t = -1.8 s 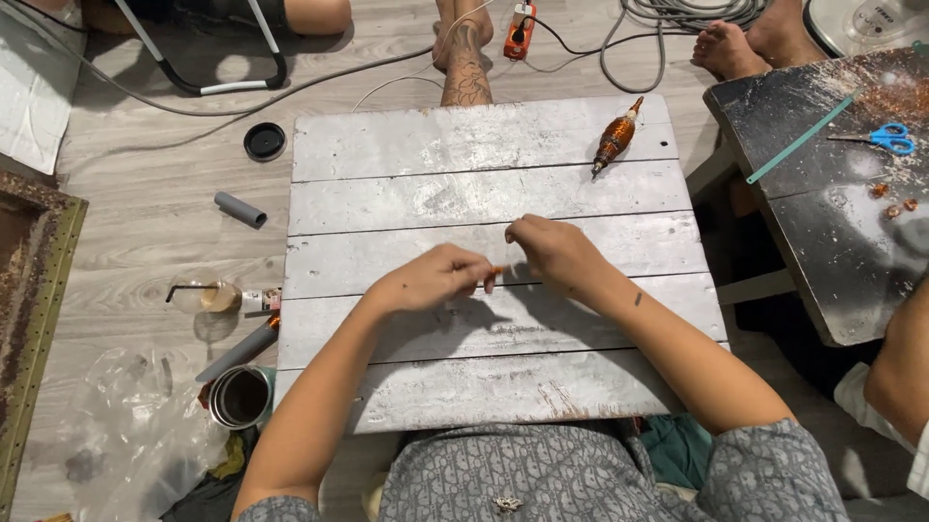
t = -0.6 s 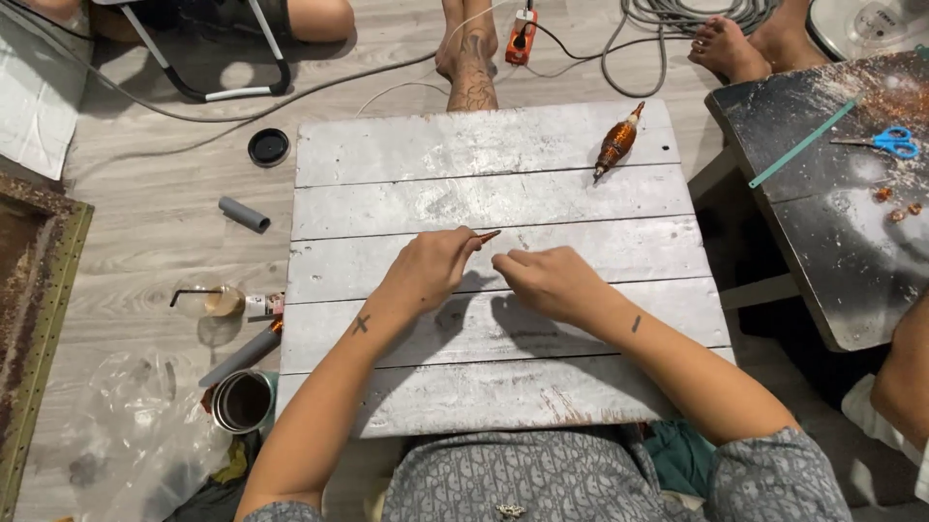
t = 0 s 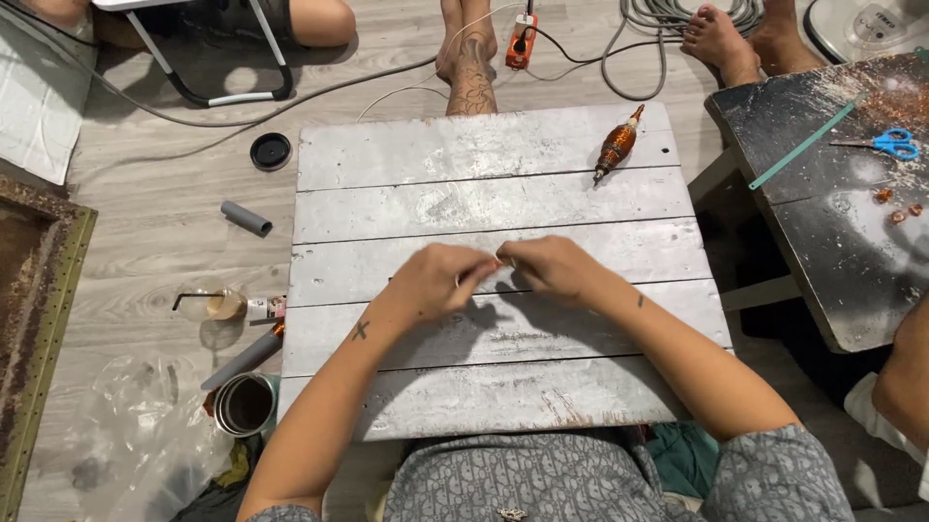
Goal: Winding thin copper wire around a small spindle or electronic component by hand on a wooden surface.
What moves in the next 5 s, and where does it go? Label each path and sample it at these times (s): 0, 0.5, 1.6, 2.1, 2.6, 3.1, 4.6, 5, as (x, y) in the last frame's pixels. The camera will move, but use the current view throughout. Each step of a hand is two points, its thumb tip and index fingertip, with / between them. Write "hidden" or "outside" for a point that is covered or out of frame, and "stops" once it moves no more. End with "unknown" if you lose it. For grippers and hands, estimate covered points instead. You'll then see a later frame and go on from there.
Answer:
small spindle wound with copper wire: (488, 265) (489, 291) (472, 269) (482, 249) (485, 280) (494, 313) (488, 254) (488, 262)
left hand: (496, 269)/(493, 271) (495, 295)/(492, 301) (475, 274)/(469, 283) (487, 256)/(480, 260) (491, 288)/(490, 288) (496, 318)/(499, 322) (495, 257)/(478, 282) (490, 285)/(480, 289)
right hand: (516, 260)/(504, 256) (523, 247)/(513, 244) (505, 294)/(499, 293) (509, 297)/(511, 295) (519, 290)/(492, 288) (518, 287)/(513, 288) (522, 277)/(526, 263) (463, 307)/(439, 232)

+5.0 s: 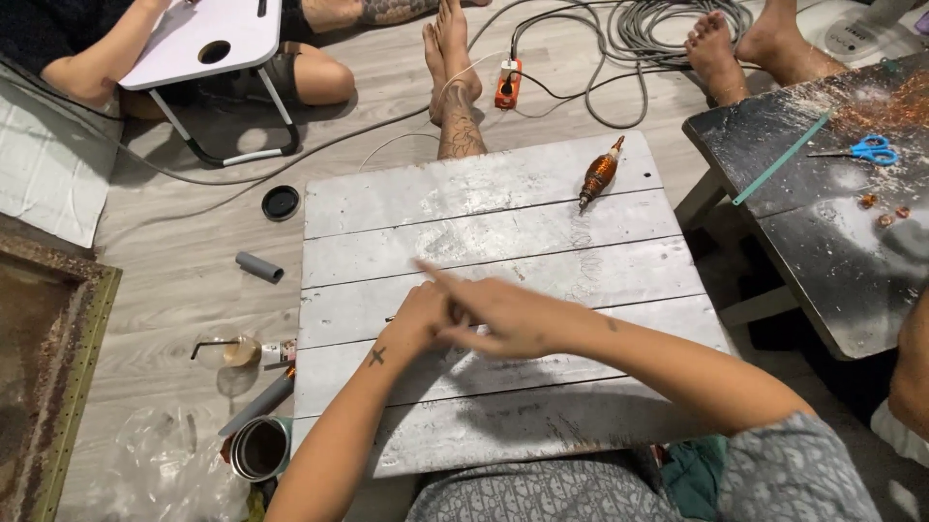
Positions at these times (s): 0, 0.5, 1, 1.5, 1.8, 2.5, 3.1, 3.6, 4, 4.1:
small spindle wound with copper wire: (474, 288) (477, 296) (468, 295) (457, 265) (466, 306) (472, 311) stops
left hand: (477, 309)/(469, 314) (488, 296)/(467, 305) (468, 295)/(453, 309) (455, 267)/(444, 292) (474, 306)/(467, 321) (479, 314)/(479, 321) (468, 308)/(469, 317) (469, 318)/(470, 323) stops
right hand: (442, 330)/(417, 261) (283, 332)/(286, 198) unknown

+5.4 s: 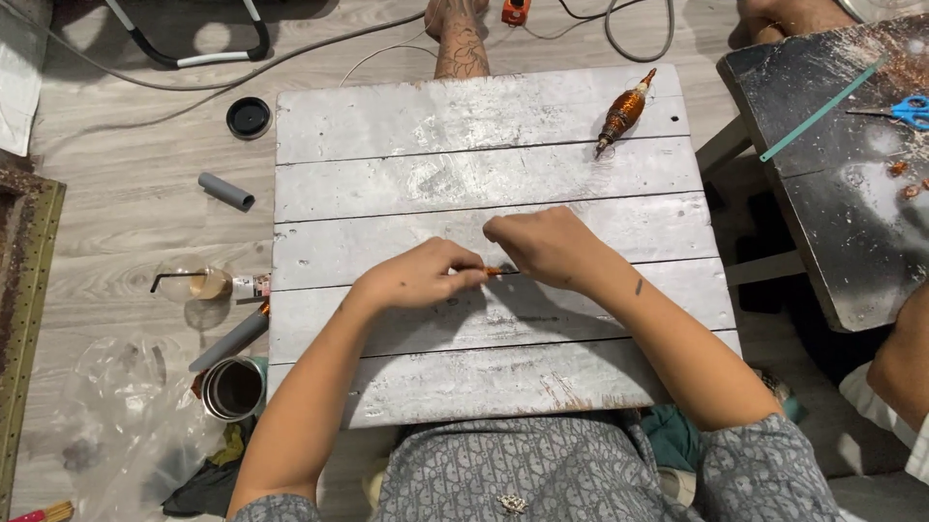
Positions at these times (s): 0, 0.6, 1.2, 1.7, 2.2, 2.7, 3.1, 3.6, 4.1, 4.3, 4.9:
small spindle wound with copper wire: (489, 270) (467, 239) (471, 236) (457, 231) (460, 218) (468, 243) (469, 239) (471, 237) (480, 233) stops
left hand: (475, 268)/(476, 286) (466, 246)/(462, 265) (469, 242)/(470, 260) (453, 238)/(456, 250) (458, 226)/(462, 237) (463, 247)/(465, 261) (464, 243)/(470, 257) (468, 242)/(473, 253) (476, 238)/(483, 251) (477, 241)/(472, 264) (480, 241)/(486, 254)
right hand: (503, 236)/(498, 238) (497, 236)/(487, 242) (501, 246)/(486, 239) (503, 265)/(473, 254) (494, 244)/(484, 240) (499, 235)/(491, 242) (499, 236)/(490, 239) (507, 242)/(493, 239) (512, 221)/(500, 224) (508, 222)/(503, 229) (517, 239)/(505, 241)

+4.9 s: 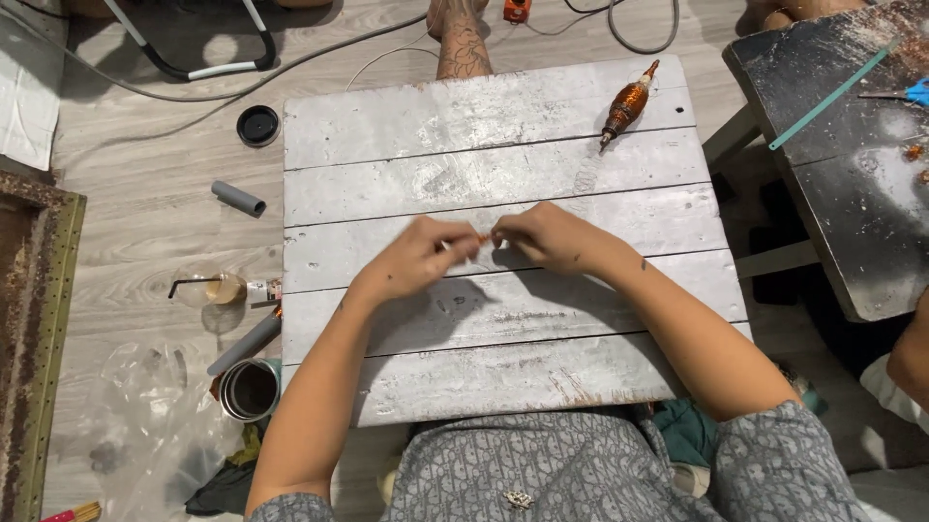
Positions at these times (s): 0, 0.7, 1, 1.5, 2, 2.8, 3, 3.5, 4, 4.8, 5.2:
small spindle wound with copper wire: (476, 239) (473, 252) (483, 258) (484, 242) (465, 219) (453, 216) (470, 245) (458, 239) (447, 225) (466, 263) (465, 224)
left hand: (474, 240)/(482, 253) (471, 256)/(469, 271) (474, 257)/(483, 268) (478, 239)/(479, 268) (456, 222)/(458, 246) (445, 219)/(449, 251) (462, 246)/(461, 278) (454, 239)/(450, 273) (441, 228)/(439, 261) (473, 257)/(461, 291) (463, 228)/(469, 258)
right hand: (513, 236)/(501, 239) (508, 250)/(495, 255) (504, 243)/(489, 246) (507, 239)/(499, 247) (510, 251)/(482, 254) (495, 260)/(490, 259) (503, 247)/(489, 245) (494, 255)/(476, 248) (496, 257)/(480, 250) (507, 245)/(498, 239) (508, 247)/(502, 247)

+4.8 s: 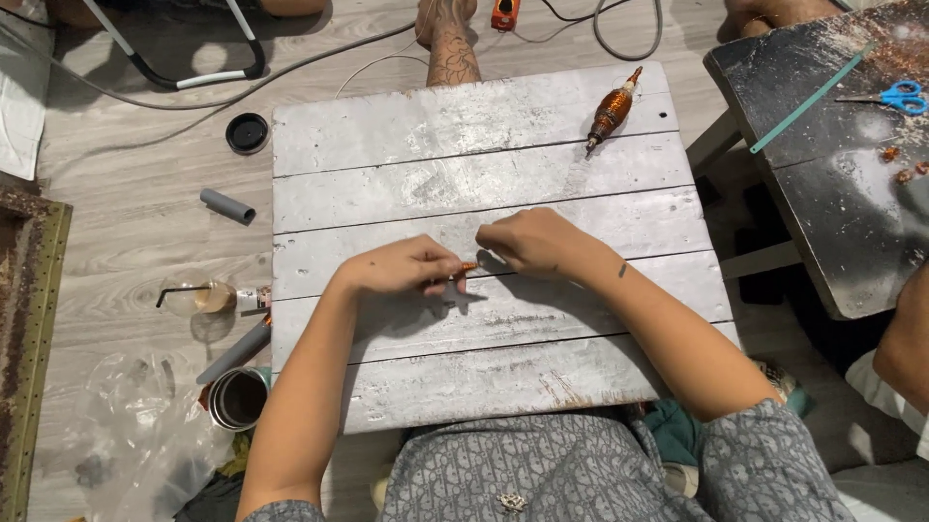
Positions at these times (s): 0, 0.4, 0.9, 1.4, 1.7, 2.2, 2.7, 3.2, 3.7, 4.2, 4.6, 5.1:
small spindle wound with copper wire: (459, 268) (457, 230) (453, 234) (455, 214) (448, 205) (439, 201) (475, 248) (451, 223) (450, 224) (455, 214) (447, 220) (447, 205)
left hand: (466, 263)/(454, 297) (455, 234)/(462, 264) (448, 239)/(457, 246) (455, 219)/(449, 215) (453, 207)/(445, 199) (448, 205)/(439, 201) (476, 245)/(470, 246) (459, 220)/(446, 228) (454, 222)/(442, 229) (456, 215)/(458, 233) (451, 229)/(449, 222) (454, 219)/(446, 209)
right hand: (499, 251)/(490, 244) (500, 253)/(494, 253) (482, 262)/(485, 263) (483, 252)/(474, 250) (478, 244)/(466, 241) (468, 256)/(457, 249) (493, 214)/(484, 216) (481, 256)/(482, 257) (482, 251)/(485, 253) (493, 247)/(476, 232) (475, 252)/(474, 248) (489, 250)/(481, 246)

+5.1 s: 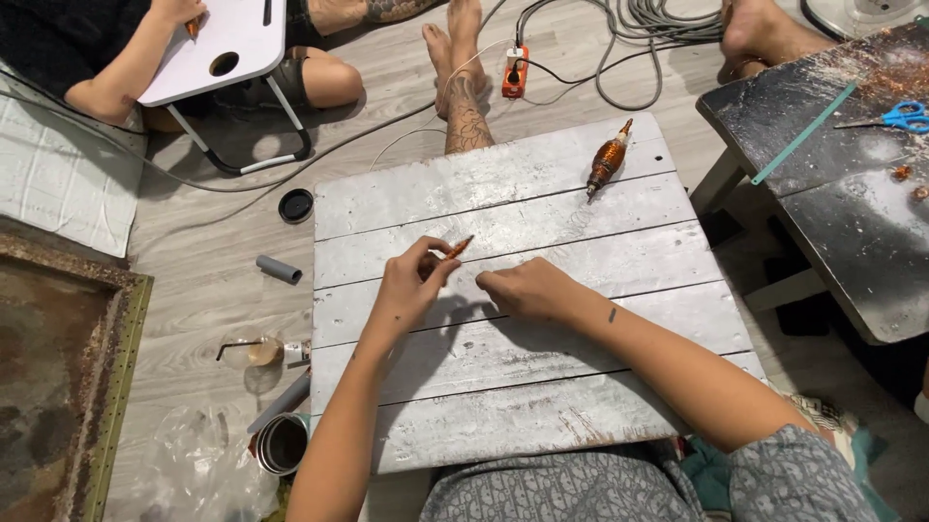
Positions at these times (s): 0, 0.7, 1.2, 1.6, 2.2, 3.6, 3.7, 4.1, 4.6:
small spindle wound with copper wire: (451, 252) (485, 314) (479, 324) (472, 305) (461, 284) (456, 249) (464, 257) (470, 271) (471, 294)
left hand: (458, 265)/(451, 256) (488, 324)/(479, 325) (480, 327)/(472, 326) (472, 319)/(469, 315) (464, 299)/(458, 293) (460, 253)/(458, 253) (466, 263)/(468, 265) (466, 276)/(464, 281) (470, 302)/(476, 307)
right hand: (493, 291)/(486, 287) (510, 294)/(498, 281) (508, 298)/(494, 297) (509, 295)/(489, 292) (499, 299)/(488, 297) (488, 294)/(485, 297) (493, 286)/(485, 287) (498, 303)/(495, 306) (502, 291)/(493, 292)

